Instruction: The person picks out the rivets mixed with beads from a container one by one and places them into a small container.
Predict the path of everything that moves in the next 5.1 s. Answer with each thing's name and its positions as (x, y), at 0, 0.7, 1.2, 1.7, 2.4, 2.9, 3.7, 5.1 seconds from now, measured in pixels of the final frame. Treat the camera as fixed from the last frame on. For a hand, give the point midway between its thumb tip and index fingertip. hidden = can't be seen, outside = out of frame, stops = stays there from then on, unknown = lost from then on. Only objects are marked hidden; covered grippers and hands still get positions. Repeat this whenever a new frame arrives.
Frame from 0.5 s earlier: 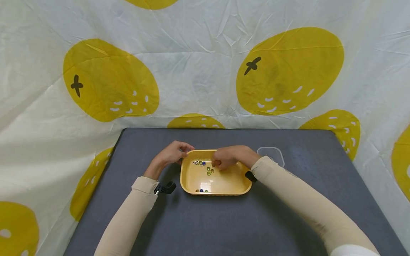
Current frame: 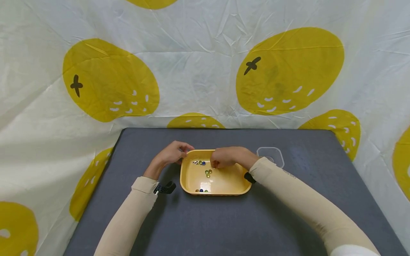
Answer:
small silver rivet: hidden hidden hidden hidden (218, 162) (226, 163) (238, 162) (255, 160)
amber glass bead: (210, 171) (210, 171) (210, 170) (224, 194) stops
right hand: (223, 167) (220, 171) (220, 171) (221, 169) (225, 165) (233, 165) (244, 164) (262, 163)

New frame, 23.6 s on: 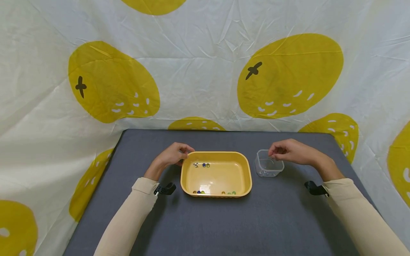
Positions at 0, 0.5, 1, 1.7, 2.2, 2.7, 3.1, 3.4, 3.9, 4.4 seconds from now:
right hand: (276, 158) (269, 157) (259, 157) (245, 158) (237, 161) (227, 163) (220, 165) (216, 167) (207, 168) (203, 170)

